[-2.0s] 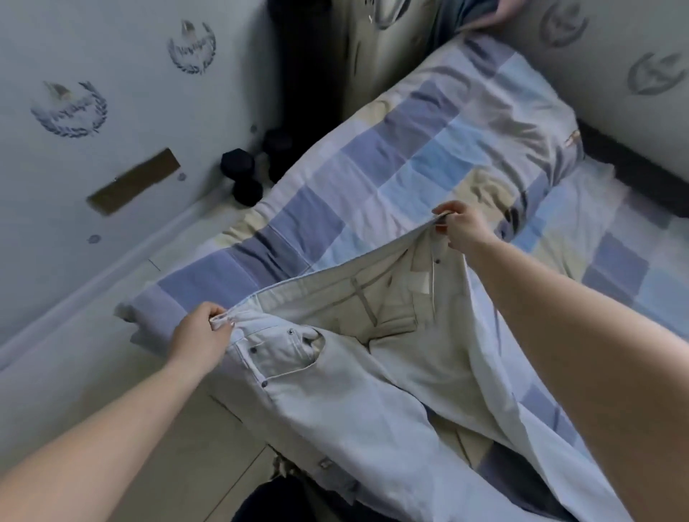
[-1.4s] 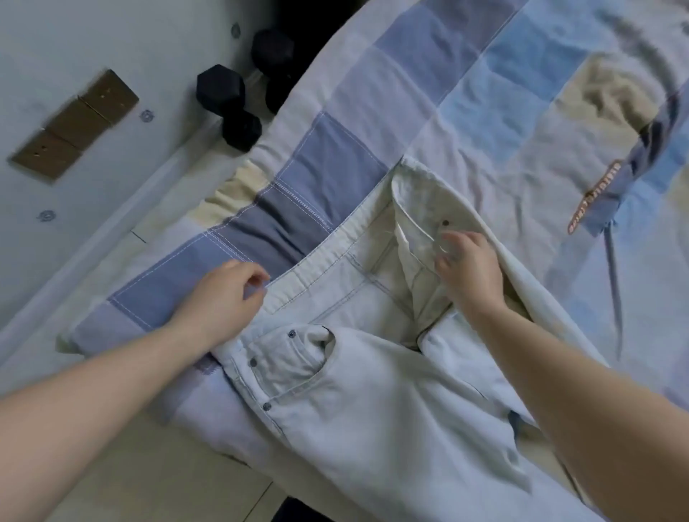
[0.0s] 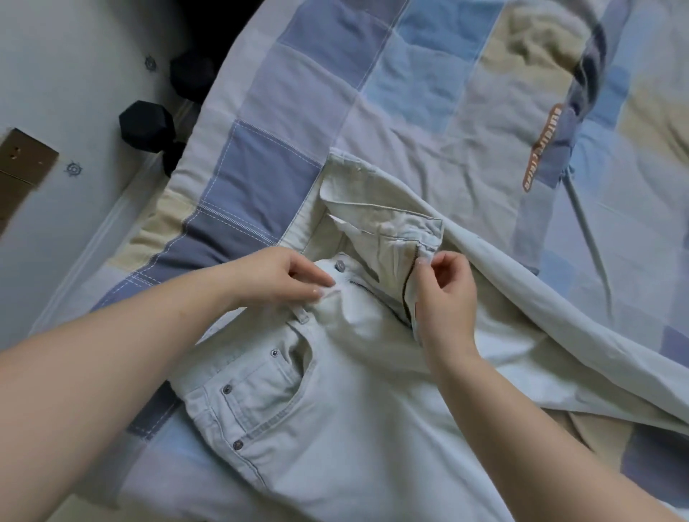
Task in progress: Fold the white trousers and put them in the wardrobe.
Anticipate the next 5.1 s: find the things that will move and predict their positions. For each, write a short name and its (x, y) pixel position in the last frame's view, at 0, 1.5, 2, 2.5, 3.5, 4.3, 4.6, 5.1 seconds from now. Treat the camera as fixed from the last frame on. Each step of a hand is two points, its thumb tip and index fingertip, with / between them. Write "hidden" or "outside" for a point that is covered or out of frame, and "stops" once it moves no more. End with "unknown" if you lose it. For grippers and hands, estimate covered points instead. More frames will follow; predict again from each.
white trousers: (404, 387) outside outside outside outside outside outside outside
left hand: (330, 297)/(342, 284) outside outside outside outside outside outside outside
right hand: (419, 256)/(426, 263) outside outside outside outside outside outside outside

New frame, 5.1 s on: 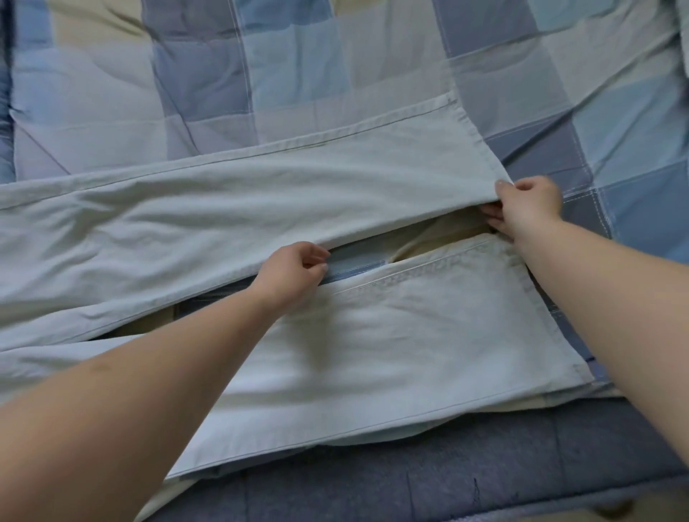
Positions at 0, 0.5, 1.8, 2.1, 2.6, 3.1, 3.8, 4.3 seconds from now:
white trousers: (162, 258) (65, 371) outside outside outside (20, 271) outside outside
left hand: (323, 262)/(329, 255) (167, 383)/(179, 369) outside outside outside outside outside outside
right hand: (501, 181)/(505, 185) (271, 353)/(265, 360) outside outside outside outside outside outside

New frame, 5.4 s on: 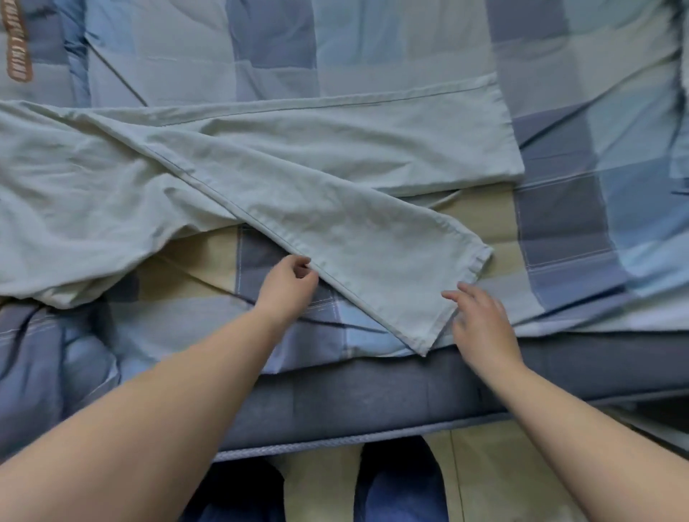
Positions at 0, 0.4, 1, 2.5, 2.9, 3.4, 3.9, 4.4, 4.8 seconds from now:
white trousers: (183, 183) (281, 182) (306, 121) (319, 181) (298, 188) (239, 122) (135, 235) (85, 210) (104, 199)
left hand: (314, 270)/(310, 258) (386, 277)/(379, 283) (466, 84)/(471, 85) (373, 247)/(394, 236) (380, 277)/(393, 260) outside/(477, 22) (128, 124)/outside outside outside
right hand: (464, 319)/(445, 291) (472, 298)/(452, 271) (537, 149)/(525, 155) (569, 194)/(577, 191) (572, 192)/(575, 192) (473, 138)/(485, 96) (105, 263)/(67, 212) outside outside

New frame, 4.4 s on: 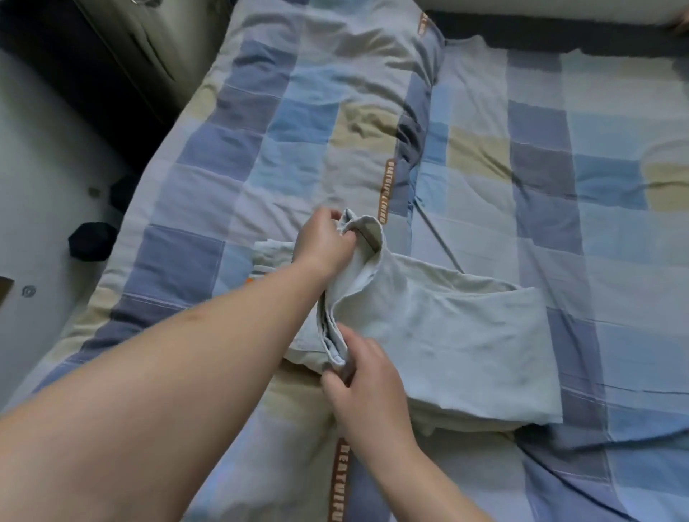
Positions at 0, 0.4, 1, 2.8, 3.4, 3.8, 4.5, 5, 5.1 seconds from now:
white trousers: (431, 339) (385, 311) (379, 317) (389, 306) (305, 287) (292, 294) (320, 322) (319, 313) (314, 312)
left hand: (349, 227)/(338, 214) (296, 202)/(290, 215) (277, 237)/(272, 215) (387, 335)/(386, 336) unknown
right hand: (328, 370)/(319, 316) (267, 319)/(264, 280) (290, 326)/(293, 300) (440, 301)/(427, 282) (245, 321)/(226, 301) (282, 326)/(277, 311) (337, 394)/(339, 395) (359, 351)/(364, 336) (373, 321)/(390, 305)

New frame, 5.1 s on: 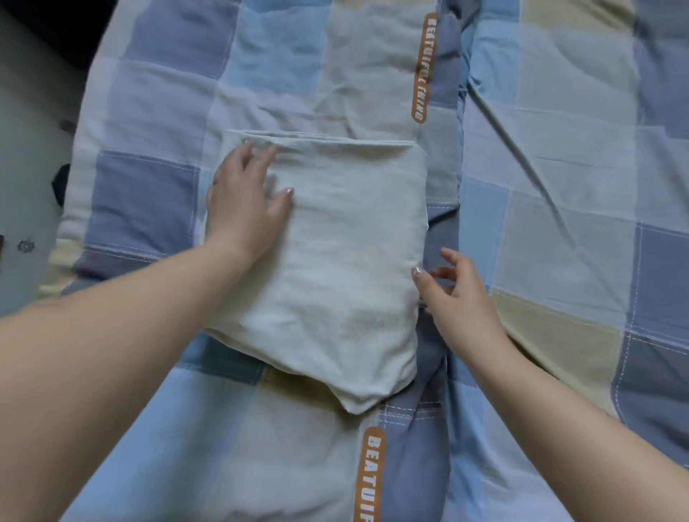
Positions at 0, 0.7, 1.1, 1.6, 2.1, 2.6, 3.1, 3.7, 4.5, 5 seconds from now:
white trousers: (323, 258) (318, 264) (382, 339) hidden hidden hidden hidden hidden hidden hidden
left hand: (290, 188)/(273, 148) (244, 258)/(245, 258) (280, 336)/(265, 323) unknown
right hand: (409, 269)/(433, 243) (383, 280)/(404, 259) (489, 344)/(498, 297) unknown

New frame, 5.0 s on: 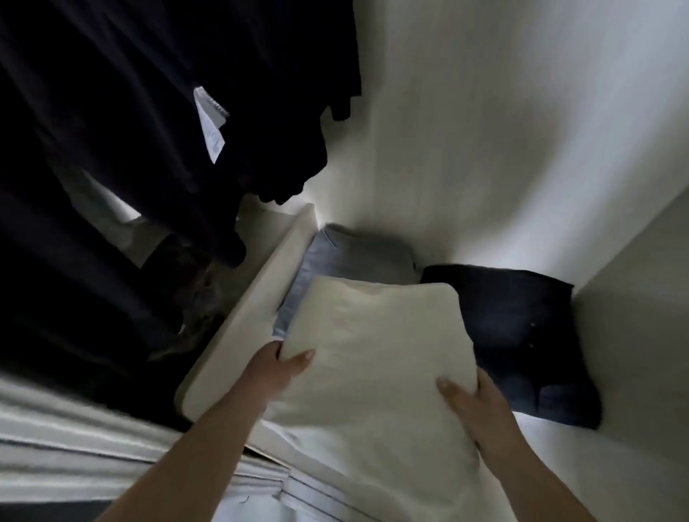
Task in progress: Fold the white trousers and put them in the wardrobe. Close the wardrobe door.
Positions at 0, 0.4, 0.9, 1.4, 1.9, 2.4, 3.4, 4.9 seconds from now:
white trousers: (377, 382) (354, 284) (355, 287) (356, 294) (353, 287) (329, 294) stops
left hand: (323, 352)/(309, 359) (308, 266)/(299, 265) (357, 267)/(347, 233) (356, 268)/(343, 235) (331, 306)/(323, 292) (308, 336)/(308, 336) unknown
right hand: (437, 380)/(445, 369) (391, 292)/(402, 283) (368, 268)/(373, 244) (374, 269)/(390, 245) (346, 331)/(358, 312) (343, 317)/(337, 291) unknown

